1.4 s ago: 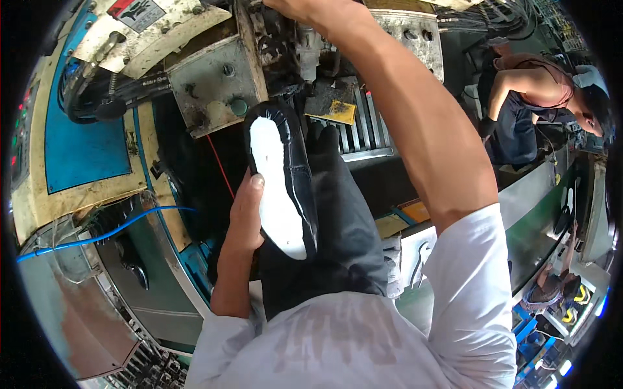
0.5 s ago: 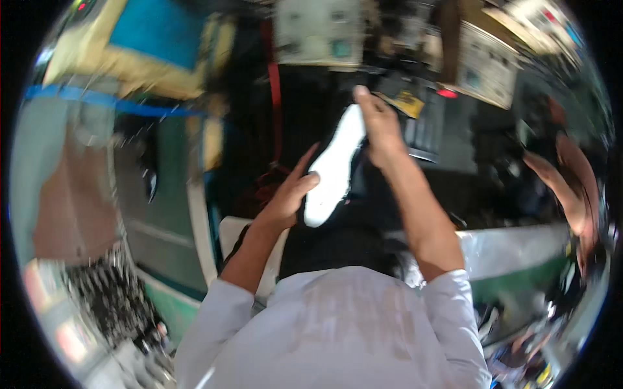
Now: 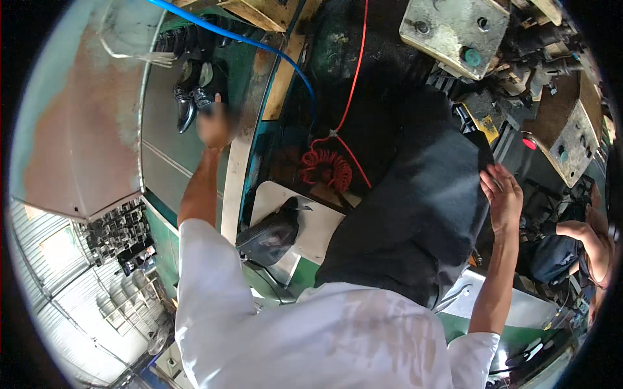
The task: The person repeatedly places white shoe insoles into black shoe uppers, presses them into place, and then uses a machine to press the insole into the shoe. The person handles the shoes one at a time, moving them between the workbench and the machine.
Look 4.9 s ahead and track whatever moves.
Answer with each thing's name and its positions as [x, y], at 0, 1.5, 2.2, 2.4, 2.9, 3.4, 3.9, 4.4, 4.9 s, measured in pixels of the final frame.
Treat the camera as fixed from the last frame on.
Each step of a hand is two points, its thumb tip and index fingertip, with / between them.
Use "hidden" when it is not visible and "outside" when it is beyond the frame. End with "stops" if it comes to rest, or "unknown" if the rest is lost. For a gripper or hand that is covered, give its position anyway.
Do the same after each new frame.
black shoe with white insole: [205, 89] [177, 113] stops
black shoe with white insole: hidden hidden [442, 347] [442, 344] [433, 331] [473, 258] [454, 256] [450, 255] [453, 247]
left hand: [229, 116]/[214, 94] [261, 125]/[265, 112] [468, 201]/[471, 198] [476, 179]/[476, 174] [472, 246]/[479, 245] [520, 251]/[527, 222] [495, 222]/[501, 203] [488, 218]/[497, 206] [485, 218]/[495, 198]
right hand: [505, 171]/[495, 165] [474, 308]/[474, 304] [412, 350]/[422, 360] [434, 348]/[449, 351] [438, 333]/[440, 338] [469, 277]/[485, 251] [492, 250]/[504, 232] [480, 238]/[501, 215] [490, 226]/[501, 209]

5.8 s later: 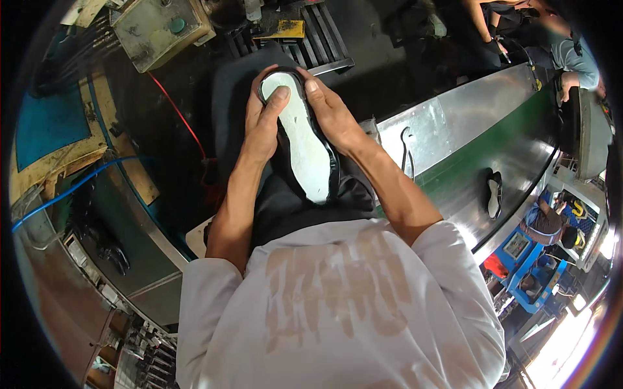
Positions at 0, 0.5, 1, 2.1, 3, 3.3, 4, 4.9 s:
black shoe with white insole: hidden hidden hidden outside [155, 64] [161, 51] [181, 4] [261, 53]
black shoe with white insole: [303, 136] [305, 141] [299, 102] outside outside outside hidden hidden
left hand: [284, 88]/[278, 69] [286, 97]/[276, 79] [261, 64]/[257, 54] outside [146, 95]/[165, 70] [160, 86]/[166, 60] [184, 45]/[174, 32] [254, 69]/[233, 48]
right hand: [308, 84]/[297, 78] [303, 110]/[311, 87] [318, 169]/[299, 140] [355, 19]/outside outside outside unknown

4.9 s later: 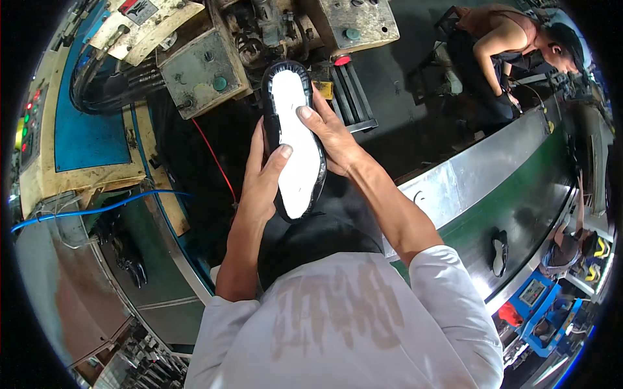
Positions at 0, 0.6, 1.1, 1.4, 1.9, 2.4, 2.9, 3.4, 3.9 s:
black shoe with white insole: [294, 141] [310, 180] [310, 186] [307, 188] [180, 194] [138, 247] [130, 256] [139, 262] [139, 262]
left hand: [287, 148]/[270, 122] [316, 198]/[279, 157] [315, 200]/[286, 165] [309, 212]/[283, 168] [216, 219]/[182, 200] [163, 262]/[143, 246] [145, 267]/[134, 252] [177, 263]/[165, 263] [189, 157]/[188, 149]
right hand: [297, 108]/[299, 87] [307, 153]/[319, 123] [307, 176]/[318, 152] [328, 126]/[308, 119] [315, 138]/[314, 137] [329, 127]/[330, 129] [335, 118]/[339, 118] [322, 130]/[322, 129] [309, 134]/[305, 136]

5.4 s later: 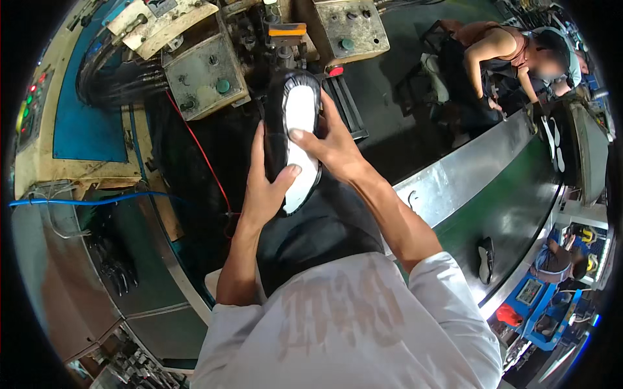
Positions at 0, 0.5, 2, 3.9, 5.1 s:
black shoe with white insole: [295, 141] [268, 175] [125, 260] hidden hidden
black shoe with white insole: [485, 261] [485, 261] hidden [470, 265] [323, 191]
left hand: [296, 169]/[264, 121] [277, 193]/[236, 131] [139, 273]/[126, 259] [260, 148]/[265, 136] [302, 141]/[302, 126]
right hand: [290, 134]/[310, 95] [274, 200]/[263, 148] [353, 120]/[351, 119] [456, 265]/[469, 267] [315, 160]/[327, 128]

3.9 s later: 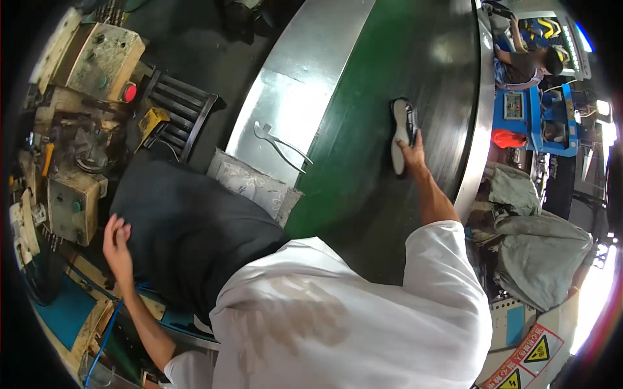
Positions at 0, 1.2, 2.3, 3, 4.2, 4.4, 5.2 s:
black shoe with white insole: [402, 136] [96, 294] [124, 249] [121, 232] hidden hidden hidden
left hand: [117, 228]/[114, 214] [104, 220]/[101, 205] [131, 211]/[125, 196] [128, 198]/[126, 193] [124, 163]/[117, 157] [118, 188]/[109, 182] [125, 203]/[119, 196]
right hand: [397, 139]/[417, 129] [119, 223]/[111, 186] [132, 192]/[139, 180] [190, 245]/[155, 235] unknown

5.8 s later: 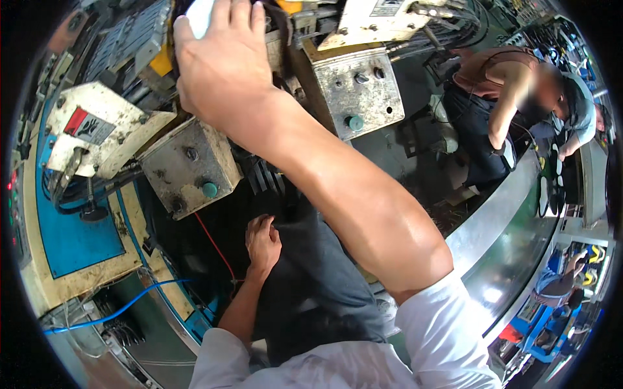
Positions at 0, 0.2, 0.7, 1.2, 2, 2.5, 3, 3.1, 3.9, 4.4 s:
black shoe with white insole: [206, 19] [213, 4] [216, 29] [216, 29] [216, 29] [216, 29] [216, 29] [216, 29] [216, 29] [245, 92]
metal lasting pliers: [417, 283] [417, 283] [417, 283] [417, 283] [417, 283] [417, 283] [417, 283] [417, 283] [408, 288] [336, 281]
left hand: [272, 228]/[272, 217] [269, 225]/[270, 215] [97, 217]/[83, 203] [89, 186]/[84, 176] [88, 189]/[84, 178] [88, 189]/[85, 179] [92, 184]/[88, 175] [93, 184]/[89, 176] [147, 202]/[139, 179] [208, 69]/[241, 73]
right hand: [189, 53]/[189, 11] [189, 47]/[190, 7] [290, 222]/[294, 194] [286, 230]/[293, 214] [284, 231]/[291, 224] [284, 230]/[291, 223] [313, 233]/[314, 214] [363, 241]/[369, 222] [414, 284]/[413, 281] [336, 288]/[329, 280]

